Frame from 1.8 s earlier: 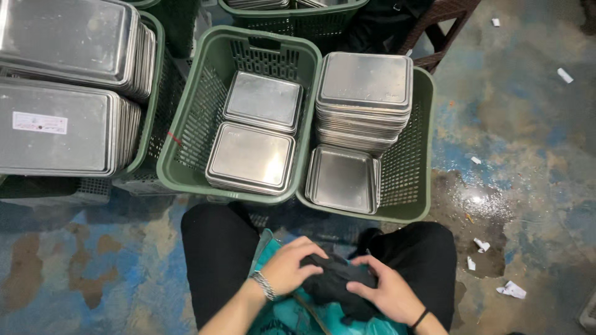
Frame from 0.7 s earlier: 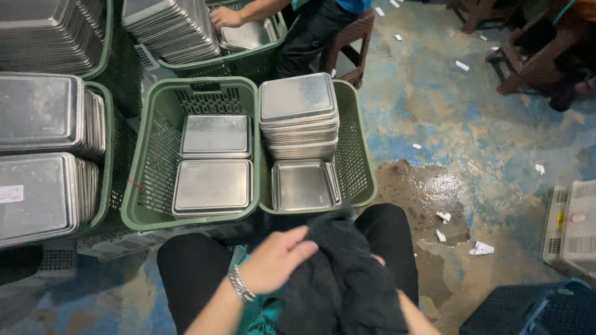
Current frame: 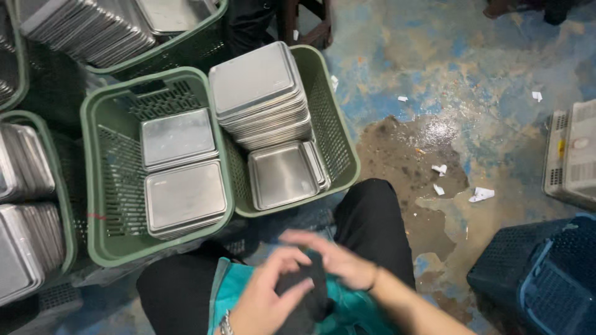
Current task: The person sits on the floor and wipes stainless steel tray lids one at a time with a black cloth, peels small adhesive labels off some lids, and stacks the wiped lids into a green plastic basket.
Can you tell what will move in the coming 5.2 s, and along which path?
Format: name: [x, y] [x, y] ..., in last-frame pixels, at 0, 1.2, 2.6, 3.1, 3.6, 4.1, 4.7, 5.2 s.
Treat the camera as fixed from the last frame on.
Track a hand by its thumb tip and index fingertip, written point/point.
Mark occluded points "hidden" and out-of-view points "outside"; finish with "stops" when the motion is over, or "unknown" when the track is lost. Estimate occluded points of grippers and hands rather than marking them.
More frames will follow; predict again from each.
black cloth: [305, 293] [304, 268] hidden [361, 212] [332, 287] [281, 309] [283, 246] [314, 253]
stainless steel tray lid: [282, 175] [270, 161] [348, 274] [338, 281] [310, 272] [299, 283] [322, 269] [308, 280]
left hand: [307, 287]/[301, 264] [246, 175]/[249, 168] [291, 235]/[296, 238] [295, 236]/[306, 225] [245, 210]/[283, 205] [241, 219]/[271, 213] [260, 206]/[293, 210] [249, 235]/[269, 217]
right hand: [335, 265]/[301, 241] [300, 280]/[289, 269] [301, 264]/[284, 232] [319, 199]/[321, 189] [341, 313]/[340, 289] [275, 324]/[260, 314] [294, 249]/[281, 238] [322, 258]/[308, 243]

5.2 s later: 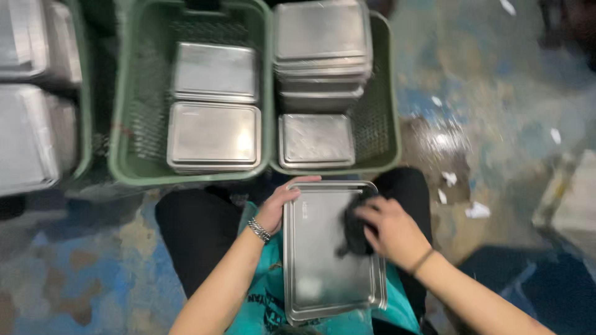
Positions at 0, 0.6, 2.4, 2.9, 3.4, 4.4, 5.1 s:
black cloth: [359, 226] [314, 255] hidden hidden [300, 236] [311, 227] [392, 240]
stainless steel tray lid: [332, 249] [338, 249] [213, 69] stops
stainless steel tray lid: hidden hidden hidden hidden hidden [333, 104] [358, 235]
short stack of steel lids: [317, 140] [317, 140] [320, 143] [324, 137] [332, 135] [321, 143] [321, 143]
left hand: [298, 192]/[318, 180] [306, 178]/[325, 179] [299, 112]/[295, 137] [332, 140]/[297, 122] [336, 141]/[334, 120] [306, 119]/[319, 111] [327, 196]/[337, 193]
right hand: [364, 232]/[354, 215] [323, 255]/[304, 247] unknown

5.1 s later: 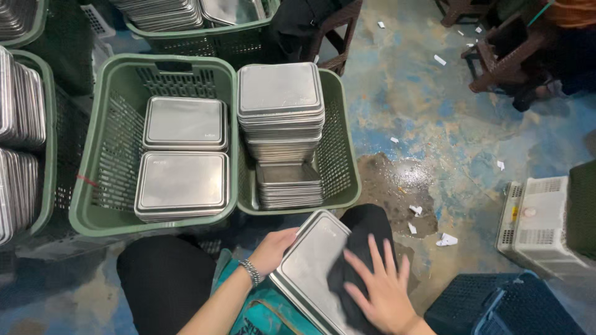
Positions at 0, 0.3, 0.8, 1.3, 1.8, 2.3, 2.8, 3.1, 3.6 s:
black cloth: [359, 274] [322, 294] [376, 267] [280, 302] [262, 310] [277, 234] [302, 271] [234, 330] [257, 289]
stainless steel tray lid: [328, 273] [325, 262] [328, 282] [289, 269] [277, 282] [289, 287] [291, 289] [296, 274] [185, 121]
left hand: [295, 236]/[306, 232] [279, 228]/[291, 227] [273, 249]/[283, 241] [279, 198]/[298, 197] [248, 212]/[274, 205] [254, 210]/[279, 208] [252, 229]/[271, 218] [258, 246]/[260, 232] [214, 154]/[213, 130]
right hand: [349, 283]/[347, 246] [320, 320]/[299, 304] [368, 245]/[361, 241] [297, 333]/[285, 315] [275, 274]/[266, 264] [279, 240]/[276, 226] [315, 271]/[304, 260] outside [268, 294]/[266, 282]

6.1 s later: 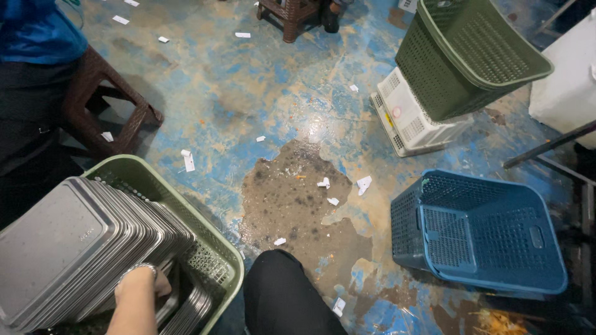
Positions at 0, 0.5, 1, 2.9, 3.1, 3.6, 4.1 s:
stainless steel tray lid with label: hidden [149, 296] [140, 302] outside outside outside outside
left hand: [158, 295]/[153, 301] [138, 321]/[130, 306] outside/[120, 331] outside outside outside outside

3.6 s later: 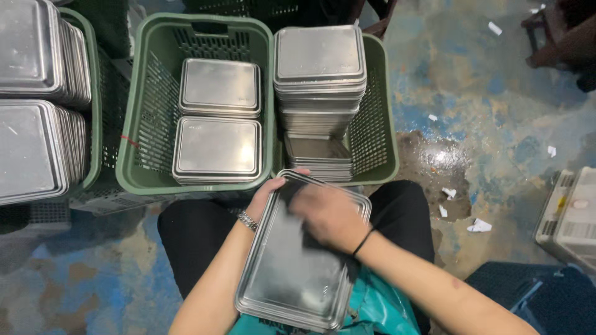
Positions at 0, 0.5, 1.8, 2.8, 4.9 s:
black cloth: [312, 219] [356, 273] [356, 229] [368, 290] [451, 199]
stainless steel tray lid with label: [303, 251] [333, 264] [342, 264] [342, 262] [217, 147]
left hand: [286, 181]/[308, 175] [295, 205]/[317, 188] [308, 181]/[332, 188] [311, 180]/[335, 190] [342, 146]/[334, 148]
right hand: [309, 242]/[295, 233] [376, 268]/[360, 244] [357, 242]/[353, 221] [371, 281]/[361, 275] [475, 232]/[479, 213]

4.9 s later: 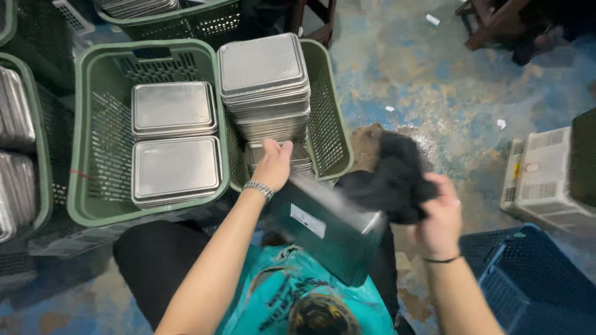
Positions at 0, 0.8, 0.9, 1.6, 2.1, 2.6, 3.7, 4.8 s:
black cloth: [391, 179] [354, 291] [326, 281] [298, 266] [300, 264] [299, 262] [290, 261] [289, 264]
stainless steel tray lid with label: [324, 228] [317, 244] [303, 250] [291, 256] [291, 255] [293, 256] [290, 256] [283, 256]
small white adhesive label: [307, 221] [322, 239] [300, 241] hidden hidden hidden [262, 240] [264, 243]
left hand: [290, 146]/[284, 150] [280, 185]/[284, 185] [275, 185]/[279, 186] [272, 185]/[276, 187] [275, 185]/[279, 189] [277, 186]/[280, 189] [274, 186]/[275, 188] [274, 179]/[275, 181]
right hand: [417, 206]/[417, 188] [332, 266]/[332, 254] [313, 258]/[312, 246] [276, 252]/[259, 247] [274, 249]/[259, 242] [277, 248]/[263, 244] [267, 232]/[264, 226] [265, 248]/[270, 239]

